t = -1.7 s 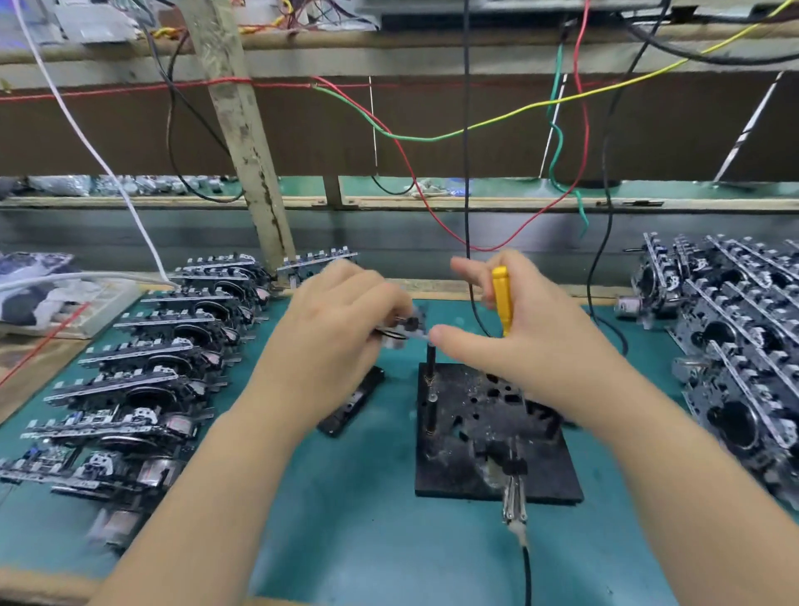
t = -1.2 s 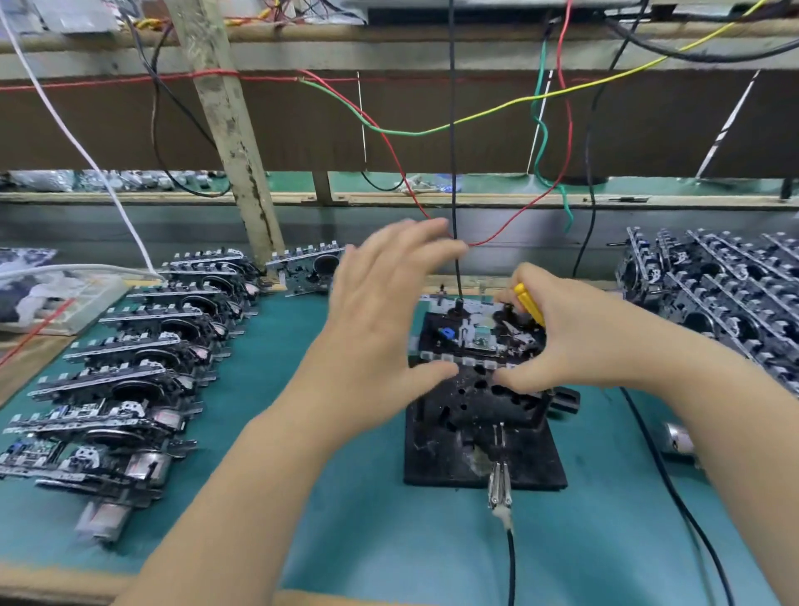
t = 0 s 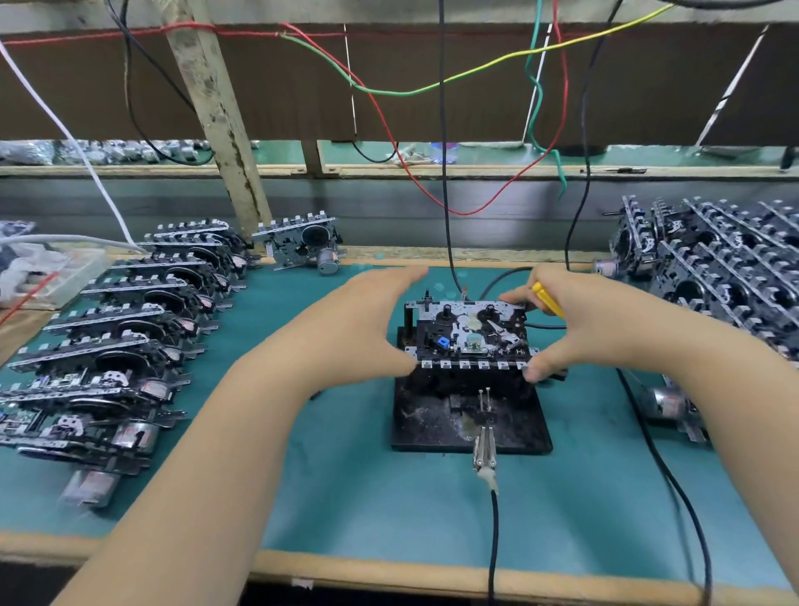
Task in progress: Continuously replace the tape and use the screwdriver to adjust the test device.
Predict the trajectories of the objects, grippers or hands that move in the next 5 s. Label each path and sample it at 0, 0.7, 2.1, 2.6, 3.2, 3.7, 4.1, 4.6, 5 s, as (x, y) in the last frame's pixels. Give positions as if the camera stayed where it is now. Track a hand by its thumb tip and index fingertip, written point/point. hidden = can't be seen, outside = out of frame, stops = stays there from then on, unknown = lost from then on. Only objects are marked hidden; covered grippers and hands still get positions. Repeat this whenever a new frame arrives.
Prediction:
yellow-handled screwdriver: (547, 300) (550, 301) (555, 306) (553, 303) (550, 292) (547, 300) (549, 301) (552, 305) (600, 330)
black cassette tape marked FE: (327, 361) (327, 361) (327, 361) (358, 280) (478, 313) (479, 310) (469, 312) (468, 307) (472, 305)
metal cassette deck mechanism: (467, 335) (485, 341) (469, 337) (468, 336) (484, 349) stops
metal probe clip with black cable: (484, 450) (484, 450) (484, 450) (484, 450) (484, 450) (484, 450) (484, 451) (480, 392) (478, 378)
left hand: (413, 352)/(431, 260) (480, 316)/(510, 287) (380, 253)/(395, 222) (357, 310)/(357, 276) (472, 335)/(468, 311) (453, 356)/(472, 318) (490, 439)/(478, 330) (497, 407)/(475, 340) (473, 379)/(454, 303)
right hand: (521, 382)/(536, 312) (518, 380)/(544, 312) (521, 380)/(546, 316) (521, 380)/(549, 318) (495, 293)/(529, 302) (498, 296)/(534, 307) (497, 295)/(534, 304) (499, 302)/(532, 310) (564, 340)/(570, 332)

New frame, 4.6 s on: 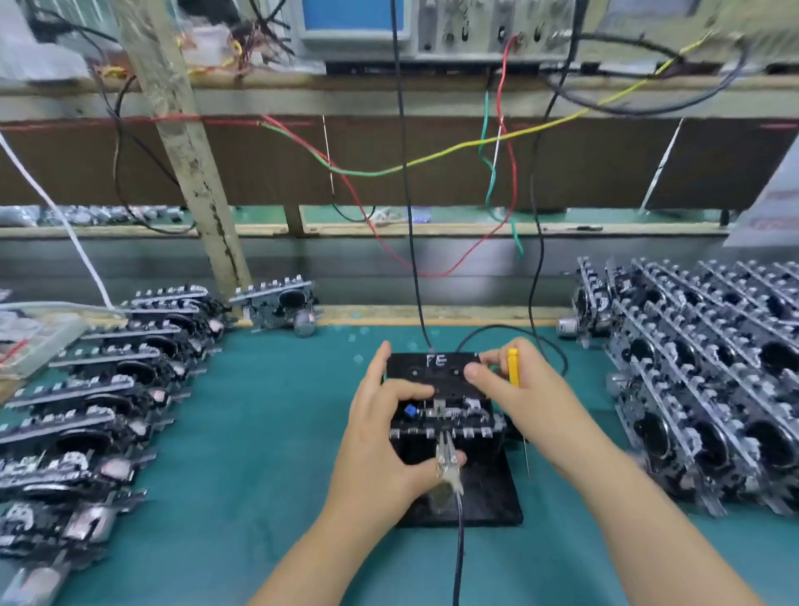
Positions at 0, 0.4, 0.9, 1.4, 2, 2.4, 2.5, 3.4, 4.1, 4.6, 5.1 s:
yellow-handled screwdriver: (513, 369) (559, 391) (498, 380) (515, 383) (516, 405) (516, 408) (518, 408) (524, 413) (519, 415) (515, 408) (512, 428)
metal probe clip with black cable: (447, 460) (444, 447) (440, 451) (443, 454) (441, 450) (443, 450) (443, 450) (445, 453) (445, 457) (453, 528) (453, 528)
left hand: (465, 474)/(440, 406) (440, 447)/(420, 370) (442, 450)/(432, 383) (468, 474)/(443, 396) (462, 463)/(440, 400) (463, 460)/(440, 397) (463, 459)/(440, 397) (465, 459)/(439, 397) (467, 463)/(443, 401) (428, 400)/(433, 398) (421, 367)/(418, 343)
right hand: (464, 366)/(496, 373) (528, 401)/(532, 395) (479, 374)/(462, 378) (494, 378)/(471, 381) (490, 400)/(478, 389) (487, 407)/(479, 386) (489, 411)/(480, 388) (484, 425)/(481, 392) (469, 442)/(478, 393) (465, 428)/(476, 386) (475, 447)/(493, 410)

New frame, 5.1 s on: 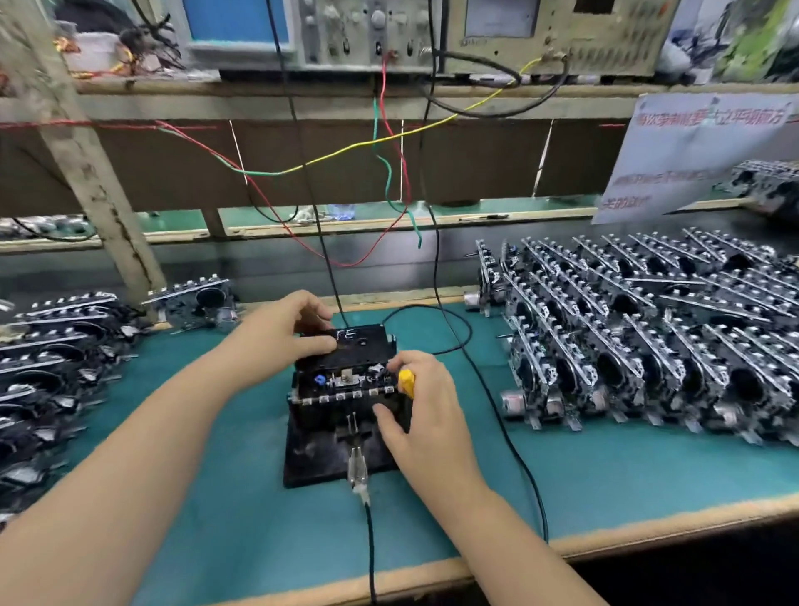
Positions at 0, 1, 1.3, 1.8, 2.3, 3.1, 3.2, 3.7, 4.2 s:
yellow-handled screwdriver: (407, 382) (393, 382) (388, 341) (507, 251) (495, 259) (375, 313) (355, 321) (322, 336) (311, 334)
black cassette tape marked FE: (343, 349) (268, 317) (237, 427) stops
metal cassette deck mechanism: (345, 381) (341, 372) (338, 357) (483, 294) (476, 311) stops
metal cassette deck mechanism: (194, 304) (194, 304) (194, 304) (194, 304) (194, 304) (194, 304) (194, 304) (194, 304) (208, 313)
left hand: (333, 343)/(328, 322) (239, 291)/(224, 282) (219, 406)/(214, 383) (228, 433)/(228, 401) (227, 428)/(226, 408) (241, 370)/(235, 347) (243, 332)/(234, 311) (223, 305)/(169, 277) (204, 328)/(215, 302)
right hand: (379, 404)/(388, 368) (377, 393)/(385, 373) (373, 363)/(368, 338) (476, 277)/(504, 273) (479, 280)/(500, 279) (344, 339)/(365, 337) (328, 346)/(350, 345) (284, 356)/(318, 356) (279, 360)/(299, 356)

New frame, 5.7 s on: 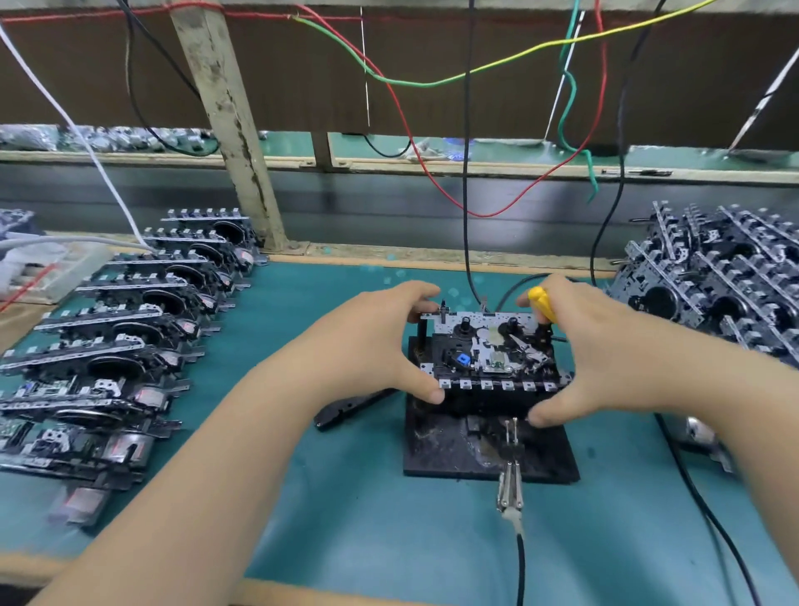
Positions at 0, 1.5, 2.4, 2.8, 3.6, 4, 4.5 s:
yellow-handled screwdriver: (542, 304) (581, 308) (582, 314) (586, 315) (598, 271) (632, 307) (632, 334)
black cassette tape marked FE: (350, 407) (495, 326) stops
metal cassette deck mechanism: (489, 354) (505, 370) (501, 366) (498, 371) (501, 370) stops
metal probe clip with black cable: (509, 489) (509, 489) (512, 418) (508, 417) stops
left hand: (442, 397)/(441, 283) (492, 399)/(494, 341) (510, 425)/(495, 351) (518, 418)/(497, 329) (517, 420)/(499, 337) stops
right hand: (520, 423)/(529, 321) (524, 314)/(550, 313) (526, 309)/(553, 315) (524, 319)/(549, 318) (551, 286)/(564, 289) (593, 307)/(581, 298) (590, 327)/(588, 325)

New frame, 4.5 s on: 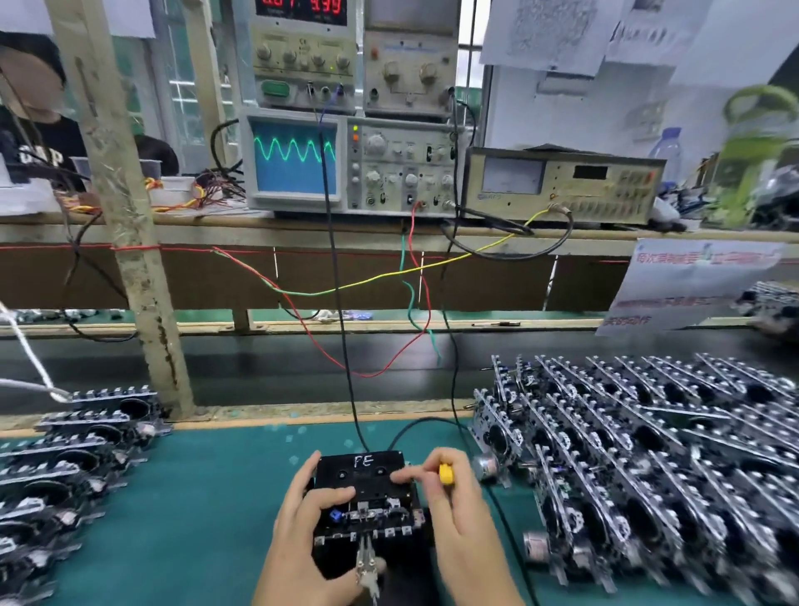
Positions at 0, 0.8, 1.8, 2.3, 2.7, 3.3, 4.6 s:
yellow-handled screwdriver: (446, 475) (393, 430) (382, 431) (380, 431) (367, 418) (368, 419) (370, 425)
right hand: (422, 472)/(414, 472) (372, 436)/(374, 414) (359, 446)/(373, 433) (354, 447)/(370, 430) (352, 429)/(347, 406) (349, 432)/(353, 410) (348, 435)/(357, 418)

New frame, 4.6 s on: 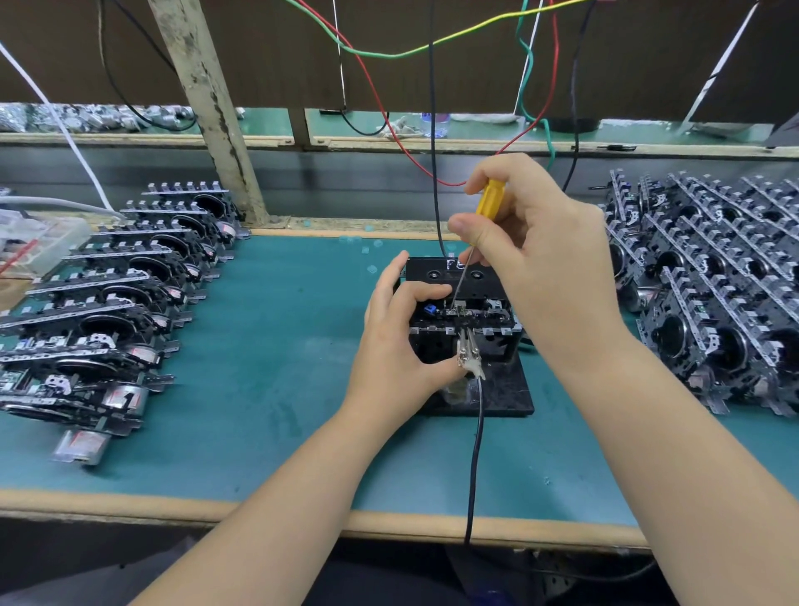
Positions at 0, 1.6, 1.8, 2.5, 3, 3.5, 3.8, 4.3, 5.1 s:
yellow-handled screwdriver: (489, 204) (493, 210) (495, 199) (491, 196) (493, 210) (554, 181) (533, 291) (540, 303) (537, 303)
metal probe clip with black cable: (469, 354) hidden hidden hidden (467, 356) (461, 351) (453, 354) stops
left hand: (473, 358)/(456, 297) (448, 312)/(457, 283) (462, 317)/(464, 281) (450, 314)/(455, 288) (478, 354)/(455, 283) (466, 346)/(438, 263) (448, 332)/(414, 259) (467, 362)/(465, 292) (474, 369)/(463, 300)
right hand: (460, 213)/(471, 195) (452, 265)/(462, 202) (456, 243)/(471, 191) (437, 238)/(461, 153) (477, 220)/(474, 204) (531, 174)/(501, 210) (504, 285)/(495, 274) (494, 328)/(505, 274) (493, 333)/(506, 279)

